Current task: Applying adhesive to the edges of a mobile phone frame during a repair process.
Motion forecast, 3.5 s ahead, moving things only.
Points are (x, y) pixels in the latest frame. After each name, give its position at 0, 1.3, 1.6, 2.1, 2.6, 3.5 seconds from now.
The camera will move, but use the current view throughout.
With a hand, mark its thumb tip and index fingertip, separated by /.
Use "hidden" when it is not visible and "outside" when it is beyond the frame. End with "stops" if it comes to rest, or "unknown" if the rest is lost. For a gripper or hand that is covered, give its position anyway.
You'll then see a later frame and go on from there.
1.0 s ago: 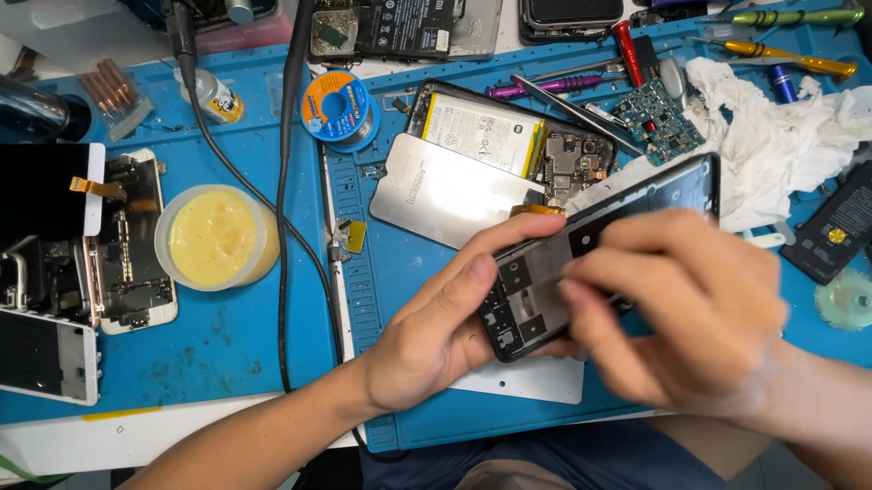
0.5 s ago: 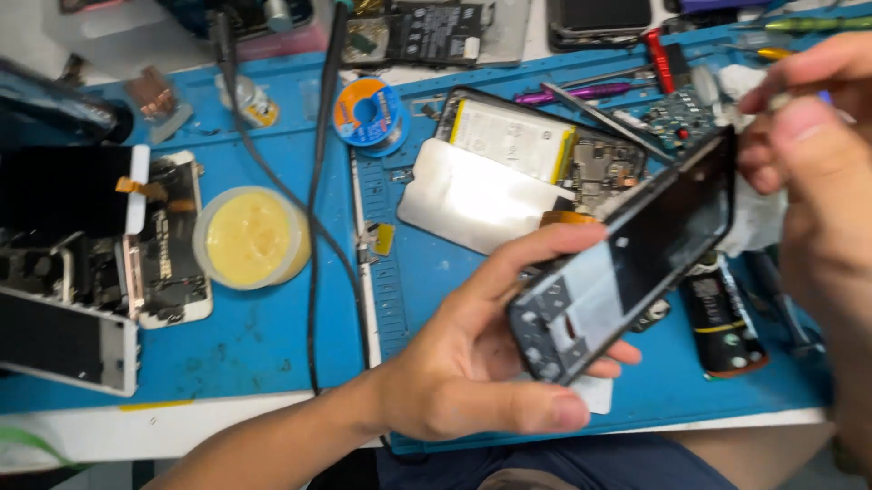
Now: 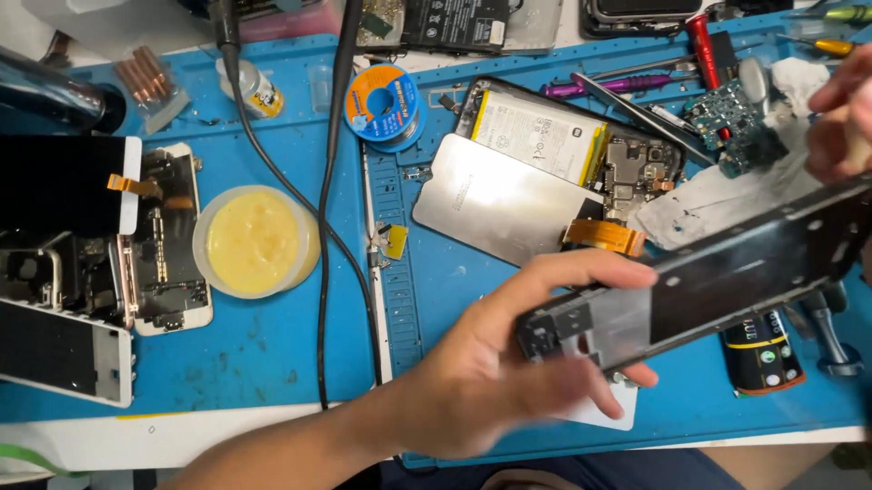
black and silver phone frame: (708, 283) (501, 229) (505, 228) (481, 214) (451, 210) (497, 223)
left hand: (582, 380)/(647, 285) (444, 232)/(574, 189) (403, 200)/(590, 213) (379, 198)/(570, 183) (370, 193)/(529, 169) (427, 183)/(575, 182)
right hand: (827, 106)/(810, 95) (749, 185)/(783, 191) (756, 141)/(762, 136) (708, 166)/(765, 222) (676, 226)/(693, 230) outside

